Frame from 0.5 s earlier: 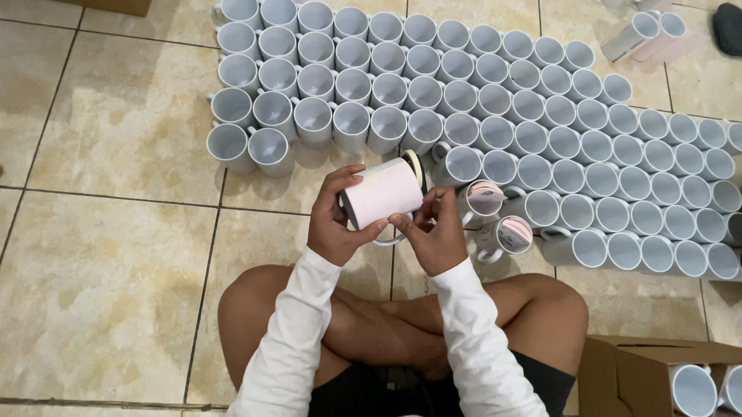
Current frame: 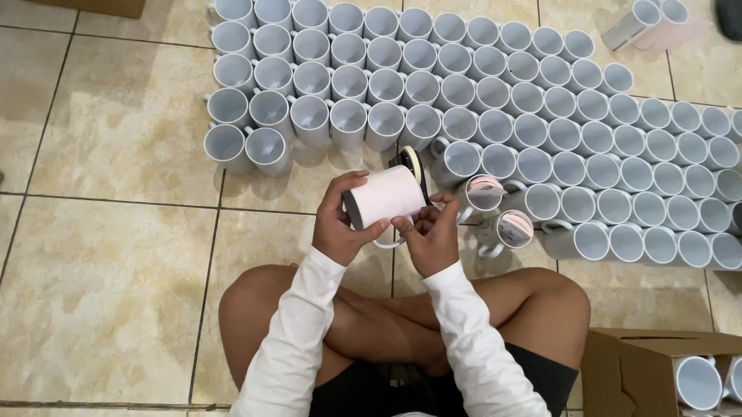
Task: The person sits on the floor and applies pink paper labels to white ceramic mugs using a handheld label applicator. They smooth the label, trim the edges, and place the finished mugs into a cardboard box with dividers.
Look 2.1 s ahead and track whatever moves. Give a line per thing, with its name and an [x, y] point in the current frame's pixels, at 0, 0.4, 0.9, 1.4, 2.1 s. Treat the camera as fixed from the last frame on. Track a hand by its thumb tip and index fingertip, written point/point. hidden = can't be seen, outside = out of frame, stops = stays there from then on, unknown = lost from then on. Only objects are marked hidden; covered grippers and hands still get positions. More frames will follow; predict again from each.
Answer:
white mug with pink label: [385, 198] [423, 250] [445, 295] [660, 333] [736, 399]
left hand: [388, 221]/[363, 185] [418, 276]/[426, 229] [441, 324]/[464, 262] [652, 363]/[721, 297] outside/[736, 369]
right hand: [398, 218]/[432, 199] [442, 252]/[448, 229] [444, 311]/[435, 304] [644, 363]/[638, 359] [709, 402]/[715, 388]

